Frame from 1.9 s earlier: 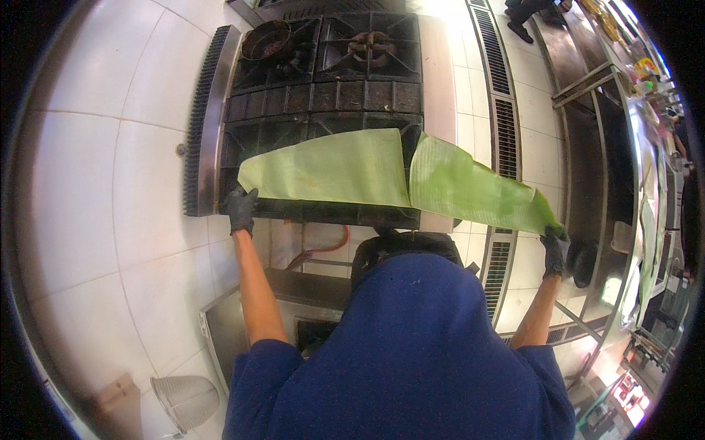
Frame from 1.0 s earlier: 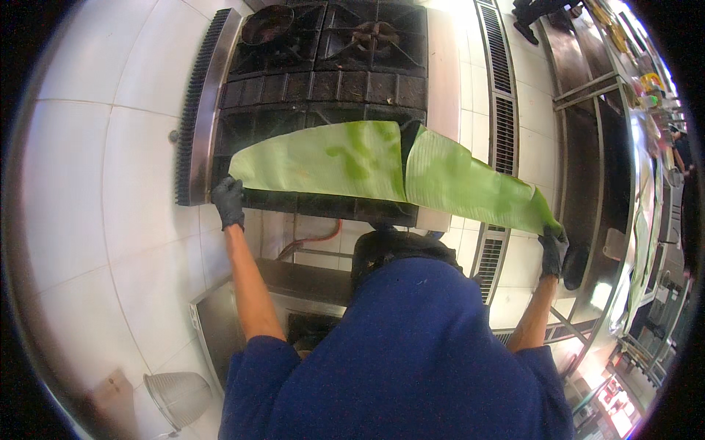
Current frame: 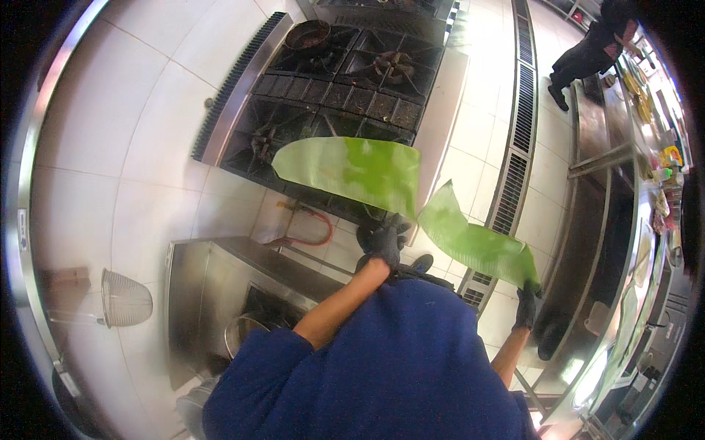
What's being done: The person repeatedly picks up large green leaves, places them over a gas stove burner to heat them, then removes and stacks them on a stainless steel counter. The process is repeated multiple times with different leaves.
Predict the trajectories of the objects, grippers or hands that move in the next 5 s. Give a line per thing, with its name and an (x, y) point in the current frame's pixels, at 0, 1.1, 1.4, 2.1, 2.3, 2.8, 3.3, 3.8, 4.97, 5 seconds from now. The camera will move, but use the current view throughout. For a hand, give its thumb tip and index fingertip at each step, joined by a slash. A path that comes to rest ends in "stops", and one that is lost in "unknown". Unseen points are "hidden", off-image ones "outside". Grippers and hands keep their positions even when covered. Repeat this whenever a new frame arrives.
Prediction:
large green banana leaf: (405, 192) (412, 192) (415, 191) (412, 198) (410, 196) (411, 198) (415, 201) (526, 261) (605, 335) (607, 334)
left hand: (397, 217)/(399, 218) (406, 211)/(393, 210) (400, 204)/(393, 202) (400, 222)/(386, 205) (403, 223)/(385, 207) (403, 219)/(386, 206) (415, 230)/(409, 219) (469, 208)/(467, 199) (627, 231)/(625, 228) (627, 234)/(625, 232)
right hand: (524, 285)/(531, 279) (514, 274)/(513, 269) (515, 271)/(514, 266) (516, 267)/(516, 265) (516, 269)/(516, 267) (515, 272)/(515, 269) (527, 277)/(526, 271) (570, 305)/(575, 300) (609, 381)/(611, 382) (611, 383)/(612, 384)

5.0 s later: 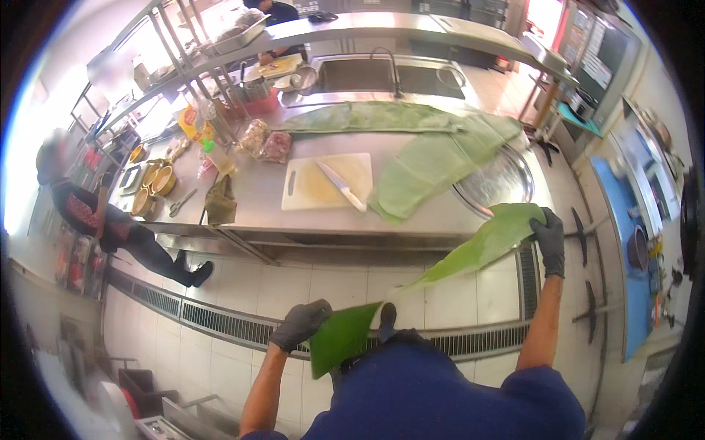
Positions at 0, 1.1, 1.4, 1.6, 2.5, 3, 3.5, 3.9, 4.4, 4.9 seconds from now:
large green banana leaf: (463, 257) (364, 99) (363, 102) (362, 119) stops
large green banana leaf: (441, 159) (441, 159) (441, 159) (441, 159) (441, 159) (441, 159) (441, 159) (441, 159) (441, 159) (448, 146)
clear bag of reddish food: (275, 146) (275, 146) (275, 146) (276, 146) (279, 143) (262, 155) (252, 157) (254, 148) stops
left hand: (326, 315)/(323, 312) (276, 103)/(278, 95) (286, 109)/(286, 97) (297, 126)/(302, 119) (288, 150)/(267, 140) (269, 159)/(251, 155) (257, 157)/(246, 150) (293, 162)/(280, 158) (429, 197)/(426, 181) (431, 190)/(427, 185)
right hand: (532, 220)/(530, 211) (464, 109)/(466, 107) (449, 116)/(451, 112) (447, 130)/(451, 128) (451, 135)/(460, 130) (475, 174)/(483, 168) (482, 220)/(494, 217) (480, 207)/(487, 205) (473, 169)/(471, 169) (457, 157)/(455, 158)

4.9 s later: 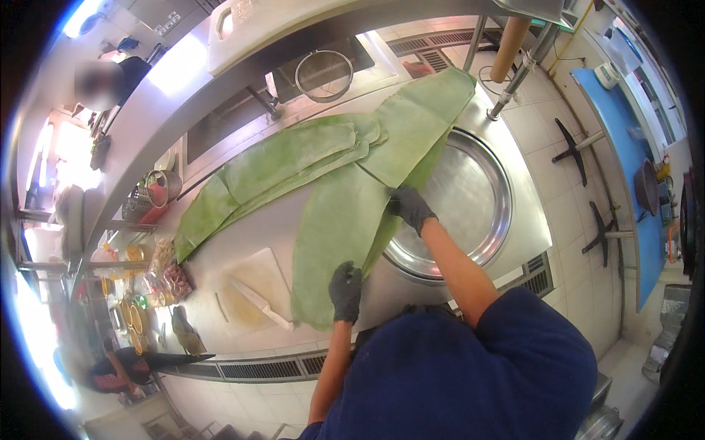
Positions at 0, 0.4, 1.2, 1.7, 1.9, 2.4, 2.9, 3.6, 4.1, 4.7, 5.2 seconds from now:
large green banana leaf: (369, 185) (334, 209) (270, 360) outside outside outside outside outside outside stops
left hand: (362, 272)/(356, 262) (330, 250)/(354, 236) (249, 432)/(248, 418) outside outside outside unknown
right hand: (387, 191)/(385, 191) (369, 225)/(365, 229) (384, 230)/(377, 222) (293, 331)/(282, 324) (293, 400)/(286, 394) outside outside outside outside stops

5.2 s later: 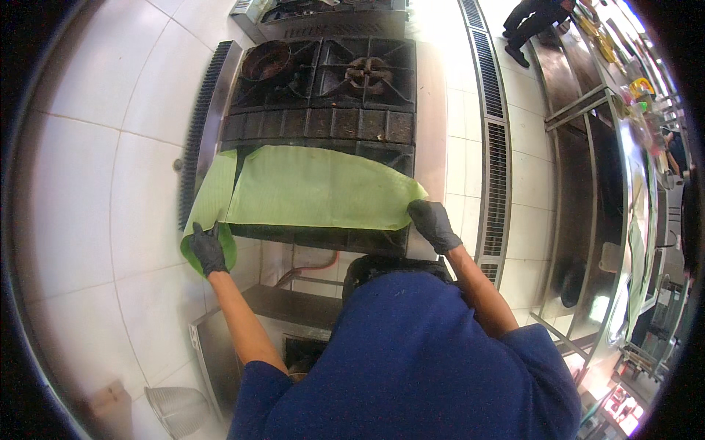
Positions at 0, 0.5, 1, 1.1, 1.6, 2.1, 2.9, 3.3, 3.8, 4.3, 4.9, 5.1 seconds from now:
large green banana leaf: (264, 187) (269, 188) (271, 189) (271, 188) (285, 185) (283, 193) (310, 182) (313, 191) (334, 192) (343, 190) (348, 189) (362, 188)
left hand: (204, 225)/(200, 220) (208, 224)/(204, 222) (212, 226)/(214, 221) (217, 226)/(217, 222) (225, 225)/(223, 221) (195, 229)/(201, 218) (198, 219)/(206, 207) (191, 225)/(195, 205) (221, 204)/(215, 196) (238, 208)/(234, 200) (247, 212)/(238, 207) (253, 210)/(245, 200)
right hand: (413, 209)/(413, 211) (415, 208)/(414, 209) (428, 205)/(426, 205) (431, 203)/(430, 204) (446, 208)/(444, 202) (456, 207)/(460, 193) (478, 209)/(477, 204) (481, 209)/(480, 204) (492, 210)/(492, 205) (504, 213)/(506, 210) (510, 214)/(512, 210) (525, 217)/(526, 213)

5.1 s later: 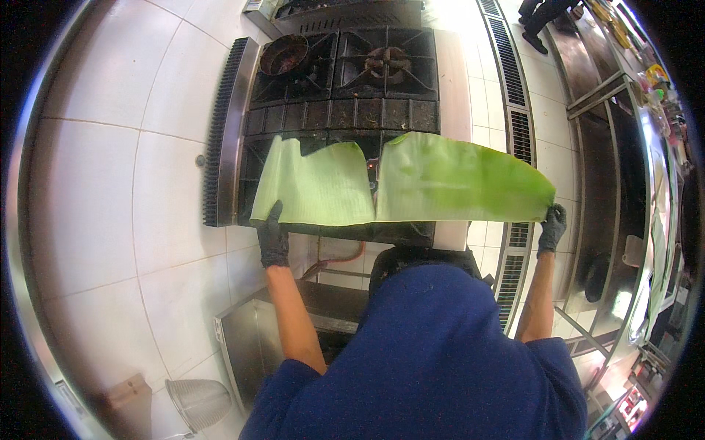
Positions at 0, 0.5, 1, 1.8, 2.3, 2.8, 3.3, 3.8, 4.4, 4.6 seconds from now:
large green banana leaf: (388, 180) (427, 156) (454, 180) (412, 162) (390, 175) (392, 180) (397, 177) (399, 184) stops
left hand: (278, 204)/(270, 195) (277, 204)/(269, 190) (456, 212)/(437, 200) (325, 218)/(306, 207) (293, 210)/(285, 204) (294, 217)/(289, 211) (276, 216)/(273, 210) (268, 225)/(268, 224) (269, 228)/(267, 234) (267, 230)/(265, 233)
right hand: (551, 209)/(552, 205) (588, 200)/(590, 196) (511, 197)/(504, 190) (471, 196)/(470, 191) (469, 210)/(484, 192) (466, 228)/(460, 230) (500, 212)/(498, 206) (509, 222)/(516, 208) stops

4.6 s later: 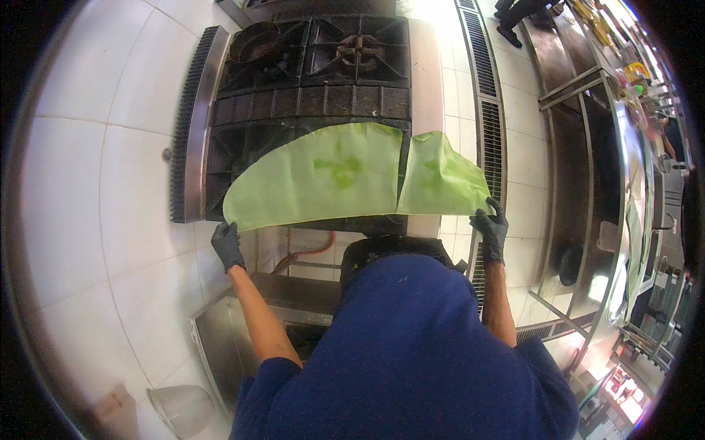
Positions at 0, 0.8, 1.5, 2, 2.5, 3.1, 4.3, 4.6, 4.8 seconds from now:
large green banana leaf: (369, 172) (384, 178) (408, 177) (416, 173) (419, 172) (427, 172) (473, 176) (535, 194) (561, 190)
left hand: (235, 224)/(233, 227) (250, 218)/(248, 220) (441, 228)/(431, 216) (438, 224)/(435, 224) (438, 217)/(438, 214) (452, 215)/(451, 212) (498, 223)/(492, 208) (516, 179)/(513, 177) (546, 160)/(544, 158)
right hand: (480, 211)/(488, 199) (500, 207)/(508, 195) (516, 215)/(521, 202) (520, 216)/(524, 204) (523, 217)/(527, 205) (529, 217)/(533, 204) (555, 229)/(559, 219) (564, 230)/(571, 224) (582, 230)/(586, 226)

